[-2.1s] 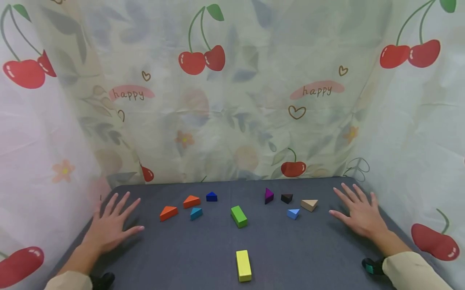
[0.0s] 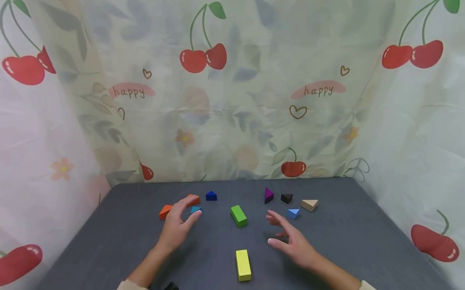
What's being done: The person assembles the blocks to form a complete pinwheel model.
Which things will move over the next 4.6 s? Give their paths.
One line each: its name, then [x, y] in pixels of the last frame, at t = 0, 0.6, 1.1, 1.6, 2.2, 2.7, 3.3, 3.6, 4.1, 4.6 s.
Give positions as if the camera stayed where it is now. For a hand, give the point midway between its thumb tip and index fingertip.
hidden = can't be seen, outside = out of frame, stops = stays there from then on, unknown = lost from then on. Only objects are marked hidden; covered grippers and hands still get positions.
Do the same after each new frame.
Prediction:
green rectangular block: [238, 215] [238, 215] [238, 215] [238, 215] [239, 215] [239, 215] [239, 218] [238, 222] [239, 225] [240, 225]
yellow rectangular block: [243, 264] [243, 264] [243, 264] [243, 264] [244, 265] [248, 252] [251, 243] [249, 244] [247, 246] [246, 246]
left hand: [201, 202] [223, 204] [233, 208] [237, 210] [237, 213] [237, 211] [238, 214] [237, 217] stops
right hand: [266, 221] [255, 236] [248, 249] [244, 255] [244, 257] [248, 245] [252, 236] [250, 238] [248, 239] [247, 239]

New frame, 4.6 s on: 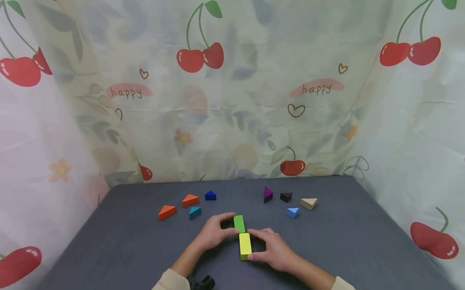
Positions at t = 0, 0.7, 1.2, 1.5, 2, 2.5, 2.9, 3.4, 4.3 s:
right hand: [246, 239] [243, 240] [243, 241] [242, 241] [243, 241] [244, 241] [245, 242] [253, 236] [279, 207]

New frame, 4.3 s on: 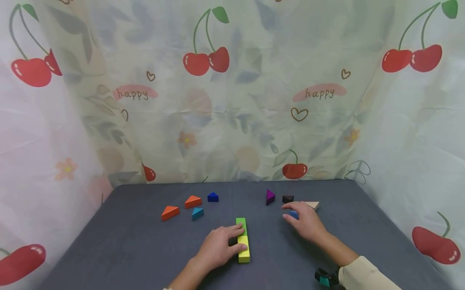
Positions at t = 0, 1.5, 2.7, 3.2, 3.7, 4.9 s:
light blue triangular block: [294, 214] [288, 209] [260, 201] [252, 207] [245, 213] [241, 215]
right hand: [281, 209] [287, 206] [258, 200] [250, 206] [246, 211] [242, 213]

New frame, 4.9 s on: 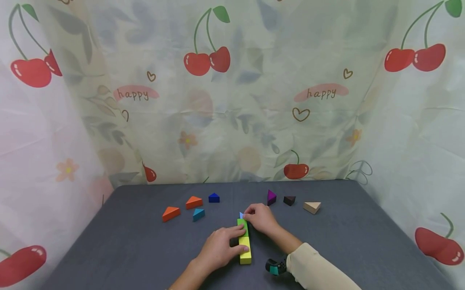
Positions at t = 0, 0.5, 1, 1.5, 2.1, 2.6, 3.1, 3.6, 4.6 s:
right hand: [244, 213] [243, 213] [244, 214] [249, 205] [263, 189] [264, 191] [266, 195] [268, 196] [266, 199]

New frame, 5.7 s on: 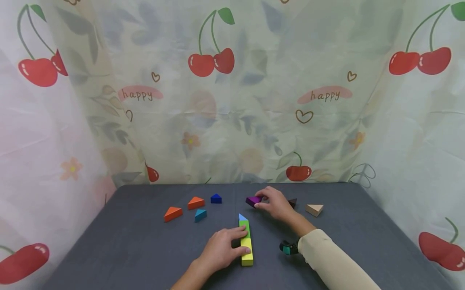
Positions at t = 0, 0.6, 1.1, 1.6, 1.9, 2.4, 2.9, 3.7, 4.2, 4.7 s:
purple triangular block: [254, 201] [249, 209] [248, 212] [247, 213] stops
right hand: [254, 199] [250, 207] [249, 210] [248, 208] [248, 209] [247, 211] [247, 211] [255, 200] [268, 189] [283, 193]

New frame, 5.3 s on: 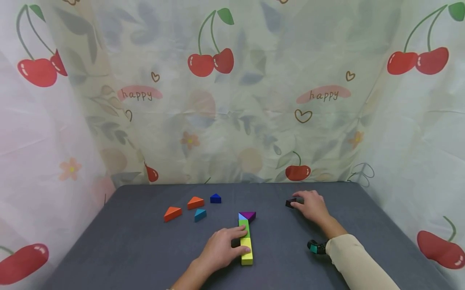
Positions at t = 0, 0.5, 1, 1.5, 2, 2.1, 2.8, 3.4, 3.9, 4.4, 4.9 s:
dark brown triangular block: [291, 202] [289, 201] [280, 196] [266, 193] [252, 200] [250, 201] [246, 208] stops
right hand: [290, 198] [287, 198] [279, 192] [265, 190] [252, 196] [250, 197] [245, 201] [244, 202] [243, 204] [244, 203] [253, 196]

